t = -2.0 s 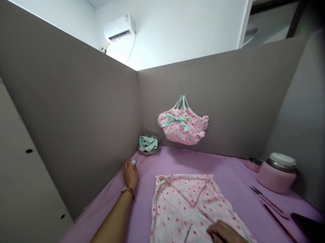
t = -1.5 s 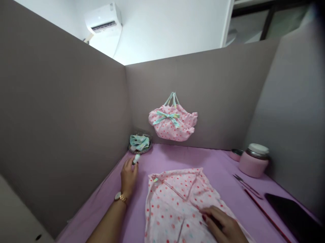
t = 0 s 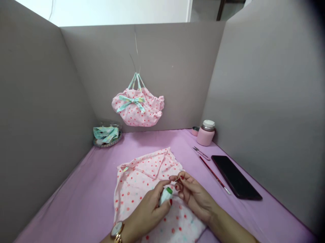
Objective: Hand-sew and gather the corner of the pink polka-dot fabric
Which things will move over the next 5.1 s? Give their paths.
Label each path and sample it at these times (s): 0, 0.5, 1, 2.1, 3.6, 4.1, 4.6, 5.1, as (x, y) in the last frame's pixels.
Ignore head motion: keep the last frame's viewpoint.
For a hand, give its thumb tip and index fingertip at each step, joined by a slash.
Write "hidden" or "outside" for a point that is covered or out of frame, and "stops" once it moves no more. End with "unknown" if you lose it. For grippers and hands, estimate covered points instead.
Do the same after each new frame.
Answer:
white thread spool with green core: (166, 196) (150, 185) (116, 164) (96, 150) stops
sewing needle: hidden (173, 196) (173, 196) (173, 196) (175, 197) (156, 186) (159, 199) (158, 201)
left hand: (168, 201)/(174, 184) (160, 190)/(161, 184) (119, 157)/(124, 157) (164, 185)/(169, 184) (171, 194)/(173, 199) (156, 186)/(157, 185) (159, 197)/(161, 198) (158, 199)/(160, 190)
right hand: (180, 178)/(181, 179) (184, 173)/(186, 176) (185, 171)/(187, 174) (189, 170)/(190, 174) (179, 180)/(181, 185) unknown

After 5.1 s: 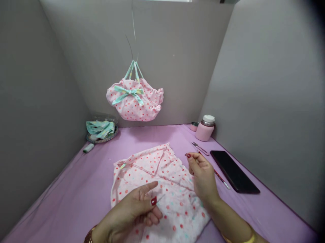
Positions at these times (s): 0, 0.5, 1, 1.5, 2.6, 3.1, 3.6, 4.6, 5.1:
sewing needle: (159, 200) (153, 184) (159, 189) (160, 189) (160, 189) (161, 189) (161, 191) (160, 191) (159, 188)
left hand: (160, 199)/(159, 187) (155, 188)/(152, 194) (160, 193)/(157, 197) (162, 194)/(159, 199) (162, 195)/(159, 198) (163, 195)/(159, 199) (163, 196)/(161, 201) (161, 195)/(160, 198) (160, 191)/(158, 196)
right hand: (189, 155)/(189, 157) (174, 172)/(172, 176) (168, 191)/(163, 198) (168, 193)/(164, 201) (168, 194)/(166, 202) (167, 195)/(166, 203) (165, 193)/(161, 200) (163, 194)/(158, 195) (163, 190)/(159, 195)

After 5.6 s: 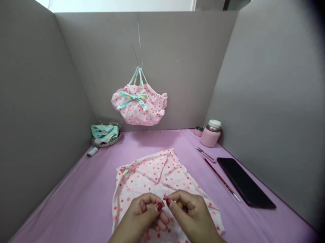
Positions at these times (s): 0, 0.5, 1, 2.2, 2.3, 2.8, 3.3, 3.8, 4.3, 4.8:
sewing needle: (163, 199) (164, 200) (164, 199) (164, 200) (164, 200) (165, 200) (164, 201) (165, 201) (166, 206) (174, 186)
left hand: (165, 203)/(162, 208) (165, 204)/(163, 210) (165, 204)/(163, 210) (166, 205)/(163, 209) (166, 204)/(163, 208) (166, 205)/(164, 209) (166, 205)/(164, 209) (166, 207)/(165, 212) (166, 209)/(166, 215) (159, 209)/(163, 211)
right hand: (168, 202)/(164, 208) (168, 202)/(164, 209) (170, 203)/(167, 211) (170, 203)/(168, 212) (170, 203)/(168, 212) (169, 203)/(165, 209) (168, 203)/(161, 204) (170, 206)/(164, 207) (171, 206)/(168, 208) (173, 185)/(172, 184)

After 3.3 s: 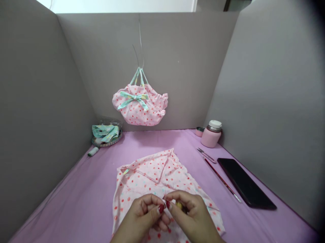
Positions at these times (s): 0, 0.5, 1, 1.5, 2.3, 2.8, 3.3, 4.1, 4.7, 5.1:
sewing needle: (165, 201) (166, 201) (166, 206) (175, 186) (188, 172) (205, 164) (191, 173) (164, 192) (179, 175) (187, 166)
left hand: (166, 205)/(165, 209) (167, 207)/(166, 212) (167, 209)/(167, 215) (160, 209)/(164, 211) (143, 183)/(145, 186) (85, 173)/(88, 170) (84, 172)/(88, 173) (154, 197)/(152, 180) (149, 192)/(152, 199) (149, 193)/(151, 200)
right hand: (168, 204)/(162, 204) (170, 206)/(165, 207) (172, 206)/(169, 208) (173, 185)/(173, 184) (188, 169)/(193, 171) (204, 166)/(209, 166) (196, 166)/(203, 155) (166, 190)/(167, 201) unknown

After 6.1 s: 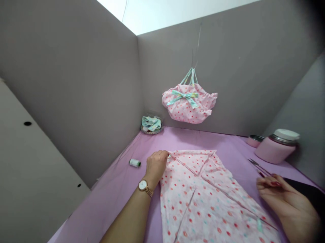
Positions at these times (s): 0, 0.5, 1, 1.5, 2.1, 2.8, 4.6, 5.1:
white thread spool with green core: (135, 163) (135, 163) (140, 160) (207, 175) (201, 170) (213, 176) (164, 150) (155, 145)
sewing needle: (272, 180) (274, 176) (272, 176) (216, 179) (214, 178) (204, 185) (311, 183) (316, 182)
left hand: (167, 156)/(169, 157) (143, 141)/(141, 142) (145, 160)/(142, 156) (202, 171)/(205, 163) (196, 171)/(197, 161) (198, 174)/(206, 169) (156, 145)/(159, 144) (149, 140)/(151, 139)
right hand: (275, 173)/(276, 183) (274, 177)/(285, 183) (267, 175)/(277, 181) (217, 179)/(210, 173) (215, 177)/(211, 184) (204, 191)/(200, 194) (303, 179)/(321, 190) (309, 181)/(323, 189)

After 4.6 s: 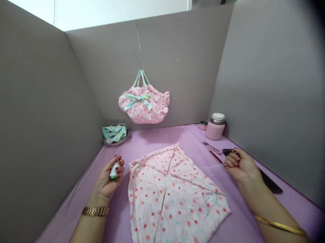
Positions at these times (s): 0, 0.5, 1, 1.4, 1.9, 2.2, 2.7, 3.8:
white thread spool with green core: (115, 171) (104, 167) (100, 167) (111, 166) (110, 168) (109, 167) (107, 166) (119, 168)
sewing needle: (235, 151) (237, 150) (220, 158) (208, 164) stops
pink thread snips: (212, 148) (212, 148) (212, 148) (211, 147) (205, 137) (148, 177) (130, 187) (131, 180)
left hand: (117, 160)/(119, 159) (107, 158)/(109, 156) (109, 159)/(109, 158) (116, 157)/(115, 161) (111, 155)/(118, 158) (108, 155)/(115, 159) (103, 154)/(113, 158) (119, 157)/(124, 161)
right hand: (231, 150)/(239, 154) (234, 149)/(241, 153) (213, 158)/(213, 160) (215, 143)/(217, 142) (204, 140)/(202, 137) (144, 172)/(143, 183) (126, 175)/(123, 189) (128, 171)/(128, 184)

